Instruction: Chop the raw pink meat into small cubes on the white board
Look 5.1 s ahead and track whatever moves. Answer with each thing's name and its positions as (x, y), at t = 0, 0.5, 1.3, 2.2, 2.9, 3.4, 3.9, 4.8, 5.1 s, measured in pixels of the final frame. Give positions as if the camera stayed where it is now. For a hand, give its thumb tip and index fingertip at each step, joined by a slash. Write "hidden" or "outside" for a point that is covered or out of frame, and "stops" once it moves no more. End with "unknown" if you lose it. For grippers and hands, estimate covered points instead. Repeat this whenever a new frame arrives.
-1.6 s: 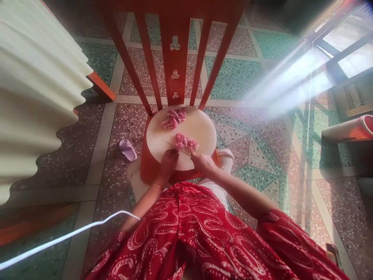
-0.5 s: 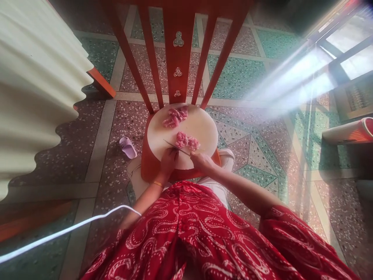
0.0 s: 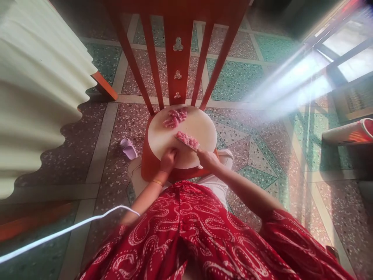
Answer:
kitchen knife: (189, 146) (171, 146) (171, 146) (169, 144) (180, 151) (185, 147) (187, 149) (191, 153) (193, 146)
left hand: (177, 153)/(179, 151) (177, 153)/(178, 150) (177, 153)/(178, 152) (177, 154)/(178, 152) (177, 154)/(177, 154) (176, 154)/(177, 154) (174, 155)/(176, 154) (170, 129)/(173, 127) (175, 121)/(177, 121)
right hand: (198, 158)/(196, 154) (183, 153)/(179, 150) (183, 155)/(179, 150) (183, 155)/(180, 152) (193, 160)/(190, 159) (195, 156)/(192, 154) unknown

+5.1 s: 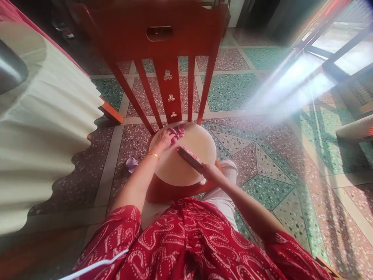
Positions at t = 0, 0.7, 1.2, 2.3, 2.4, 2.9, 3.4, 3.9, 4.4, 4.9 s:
kitchen knife: (192, 161) (190, 164) (185, 164) (171, 159) (172, 161) (182, 166) (186, 162) (170, 159) (182, 165) (166, 160)
raw pink meat strip: (174, 137) (174, 160) (176, 160) (174, 161) (175, 163) (175, 165) (175, 166) stops
left hand: (173, 139)/(175, 139) (175, 166)/(173, 158) (180, 167)/(184, 163) (180, 167)/(181, 165) (179, 167)/(181, 165) (177, 169)/(180, 165) stops
right hand: (199, 169)/(200, 171) (200, 174)/(200, 174) (195, 174)/(193, 170) (184, 169)/(182, 167) (186, 170)/(183, 167) (193, 175)/(190, 169) (197, 173)/(193, 168) (182, 168)/(180, 167) (196, 175)/(194, 171) (181, 170)/(179, 168)

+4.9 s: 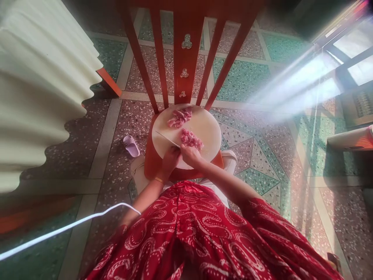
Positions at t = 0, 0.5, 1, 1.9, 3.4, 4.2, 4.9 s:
kitchen knife: (171, 142) (184, 149) (187, 149) (181, 148) (169, 140) (176, 149) (178, 151)
right hand: (186, 153)/(183, 151) (195, 160)/(193, 155) (196, 158)/(193, 155) (192, 156)/(189, 151) (182, 152)/(180, 151) (188, 157)/(185, 155) (191, 160)/(188, 158)

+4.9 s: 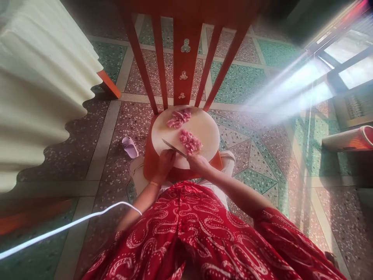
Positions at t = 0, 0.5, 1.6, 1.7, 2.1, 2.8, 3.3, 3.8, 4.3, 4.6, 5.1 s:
kitchen knife: (178, 151) (177, 147) (178, 147) (181, 151) (170, 141) (173, 147) (182, 152) (170, 144) (204, 152) (210, 145) (200, 146)
left hand: (175, 153)/(176, 152) (175, 153)/(177, 152) (175, 152)/(176, 152) (176, 153)/(176, 152) (176, 153)/(176, 153) (175, 153)/(176, 153) (174, 153)/(174, 155) (173, 154)/(174, 156) (171, 146)/(173, 147) (186, 133)/(189, 134) (177, 123)/(176, 118)
right hand: (190, 160)/(187, 157) (188, 154)/(185, 150) (190, 156)/(185, 148) (192, 160)/(186, 152) (181, 153)/(181, 152) (185, 157)/(182, 155) (193, 162)/(191, 159) (181, 156)/(180, 154) (211, 154)/(212, 155) (212, 147)/(212, 147) (209, 153)/(209, 154)

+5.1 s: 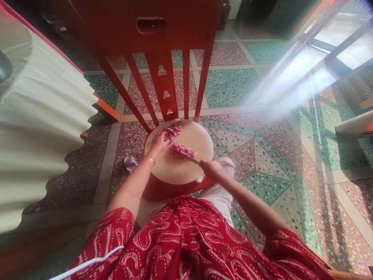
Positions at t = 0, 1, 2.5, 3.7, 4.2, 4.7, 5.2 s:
kitchen knife: (192, 159) (189, 161) (186, 162) (186, 166) (182, 167) (187, 164) (175, 164)
raw pink meat strip: (169, 135) (169, 165) (175, 165) (173, 166) stops
pale fatty meat strip: (167, 137) (155, 156) stops
left hand: (168, 139)/(167, 134) (166, 173)/(168, 168) (173, 168)/(179, 162) (176, 168)/(180, 164) stops
right hand: (201, 166)/(202, 167) (197, 168)/(198, 170) (195, 171)/(197, 171) (197, 173)/(194, 169) (192, 174)/(191, 171) (197, 168)/(196, 166) (187, 170)/(184, 167)

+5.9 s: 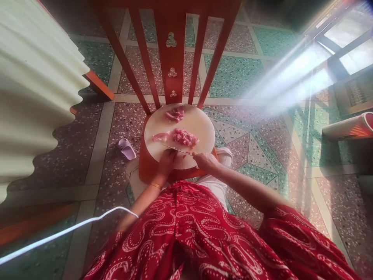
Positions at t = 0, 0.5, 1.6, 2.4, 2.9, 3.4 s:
kitchen knife: (183, 152) (181, 149) (179, 153) (179, 151) (162, 148) (175, 154)
right hand: (195, 159)/(192, 156) (192, 154)/(189, 151) (193, 159)/(192, 157) (194, 158)/(192, 156) (177, 154)/(174, 152) (188, 160)/(185, 156)

